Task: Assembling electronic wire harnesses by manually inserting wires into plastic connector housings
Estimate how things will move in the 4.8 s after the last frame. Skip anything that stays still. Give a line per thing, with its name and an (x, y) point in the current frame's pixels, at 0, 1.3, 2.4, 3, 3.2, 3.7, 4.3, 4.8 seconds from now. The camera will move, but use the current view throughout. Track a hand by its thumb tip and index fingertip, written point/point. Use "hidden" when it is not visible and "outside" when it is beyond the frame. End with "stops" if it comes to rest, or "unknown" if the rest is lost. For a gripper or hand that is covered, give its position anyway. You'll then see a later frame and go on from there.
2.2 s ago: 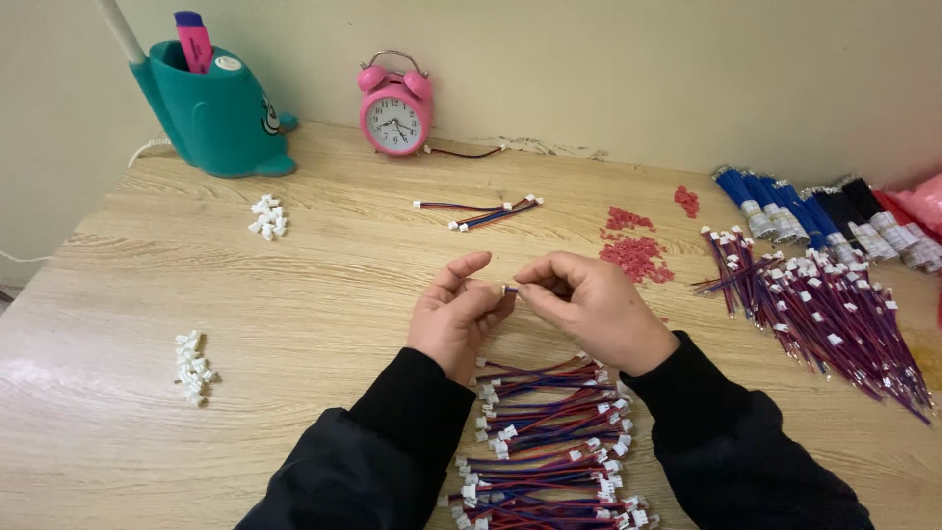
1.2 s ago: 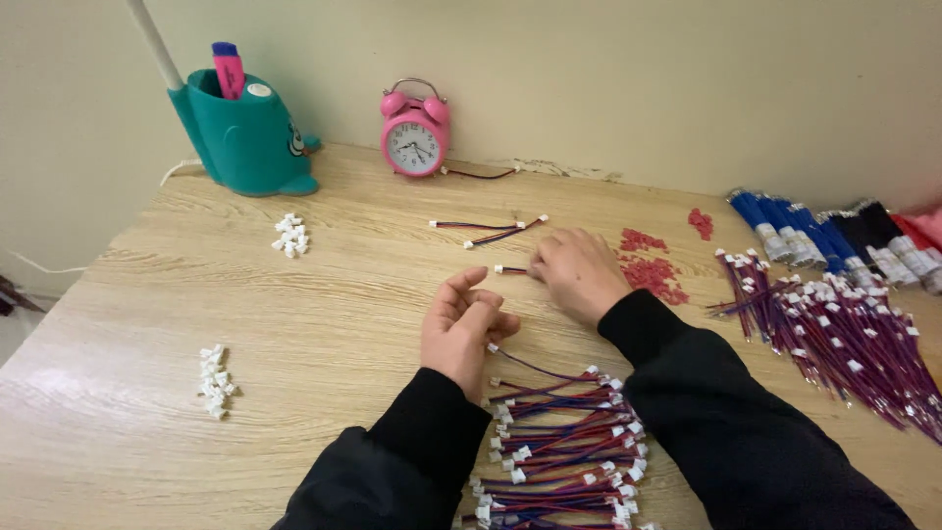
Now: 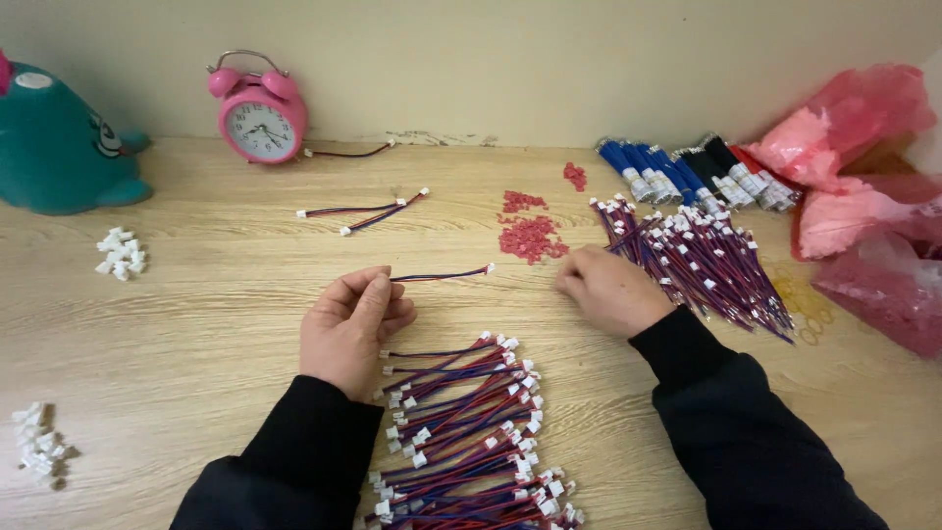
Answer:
red and blue wire harness with white connectors: (439, 275) (409, 290) (410, 293) (436, 337) (434, 372) (441, 346) (522, 387) (522, 387)
red and blue wire harness with white connectors: (350, 209) (350, 209) (350, 209) (350, 209) (350, 209) (372, 239) (381, 252) (414, 275)
red and blue wire harness with white connectors: (386, 215) (386, 215) (386, 215) (386, 215) (370, 218) (396, 244) (398, 260) (417, 284)
left hand: (383, 280)/(388, 272) (397, 286)/(389, 268) (399, 289)/(390, 263) (396, 304)/(398, 276) (395, 304)/(408, 284) (386, 288)/(392, 273) (395, 303)/(386, 270) (382, 278)/(383, 277)
right hand: (558, 284)/(564, 284) (403, 291)/(398, 287) (411, 296)/(404, 288) (408, 212)/(409, 207) (383, 207)/(378, 192) (418, 245)/(413, 234) (414, 260)/(424, 253) (434, 266)/(439, 259)

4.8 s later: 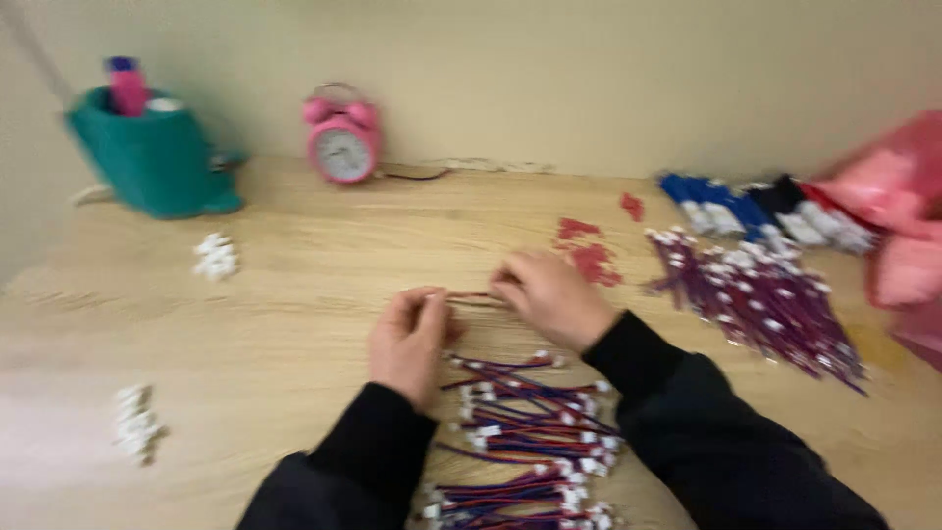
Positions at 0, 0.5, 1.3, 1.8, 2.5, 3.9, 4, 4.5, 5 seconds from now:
red and blue wire harness with white connectors: (471, 294) (482, 294) (481, 284) (470, 280) (476, 279) (482, 314) stops
left hand: (442, 295)/(442, 294) (447, 314)/(449, 298) (442, 300)/(446, 291) (432, 296)/(437, 286) (426, 295)/(436, 284) (469, 312)/(465, 297) stops
right hand: (492, 287)/(496, 281) (640, 289)/(631, 283) (589, 313)/(582, 304) (504, 404)/(514, 400) (462, 360)/(468, 355) (485, 319)/(478, 308) (483, 315)/(477, 308) (477, 318)/(468, 311) (469, 321)/(473, 314)

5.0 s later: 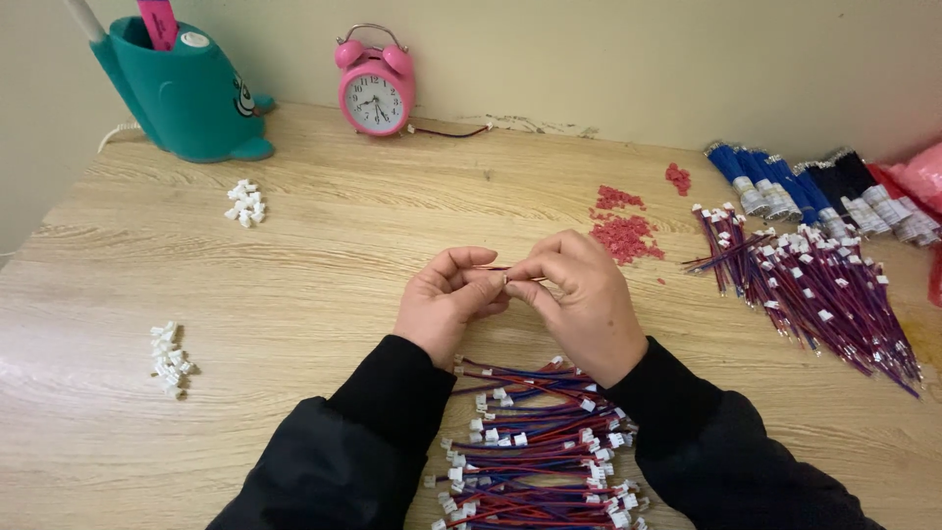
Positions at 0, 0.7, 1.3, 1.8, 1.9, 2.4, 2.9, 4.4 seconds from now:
red and blue wire harness with white connectors: (515, 284) (537, 286) (536, 285) (531, 285) (532, 288) (512, 342) (522, 342) (522, 342)
red and blue wire harness with white connectors: (496, 268) (499, 268) (499, 268) (499, 268) (502, 268) (497, 269) (479, 257) (530, 258)
left hand: (500, 279)/(492, 256) (504, 281)/(497, 259) (501, 280)/(495, 258) (503, 281)/(494, 254) (509, 284)/(502, 258) (447, 259)/(436, 232) (443, 258)/(432, 230) (485, 269)/(485, 253)
right hand: (504, 283)/(509, 276) (509, 283)/(508, 278) (510, 287)/(510, 276) (518, 289)/(507, 275) (519, 293)/(512, 277) (498, 332)/(488, 318) (505, 268)/(516, 264) (615, 281)/(615, 269)

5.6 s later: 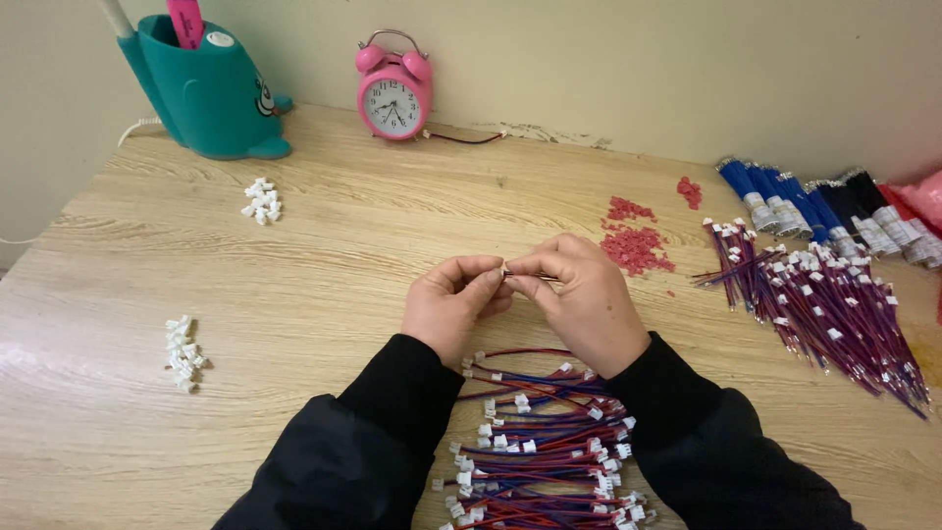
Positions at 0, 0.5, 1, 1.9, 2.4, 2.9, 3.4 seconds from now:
red and blue wire harness with white connectors: (520, 275) (531, 277) (531, 280) (542, 282) (543, 286) (539, 281) (527, 342)
left hand: (496, 275)/(497, 264) (502, 276)/(490, 254) (503, 279)/(490, 254) (505, 285)/(494, 251) (510, 287)/(496, 250) (505, 282)/(493, 248) (491, 268)/(477, 242)
right hand: (511, 279)/(507, 271) (509, 280)/(512, 266) (506, 284)/(508, 274) (524, 292)/(515, 283) (526, 292)/(515, 280) (527, 285)/(517, 273) (523, 338)/(521, 314)

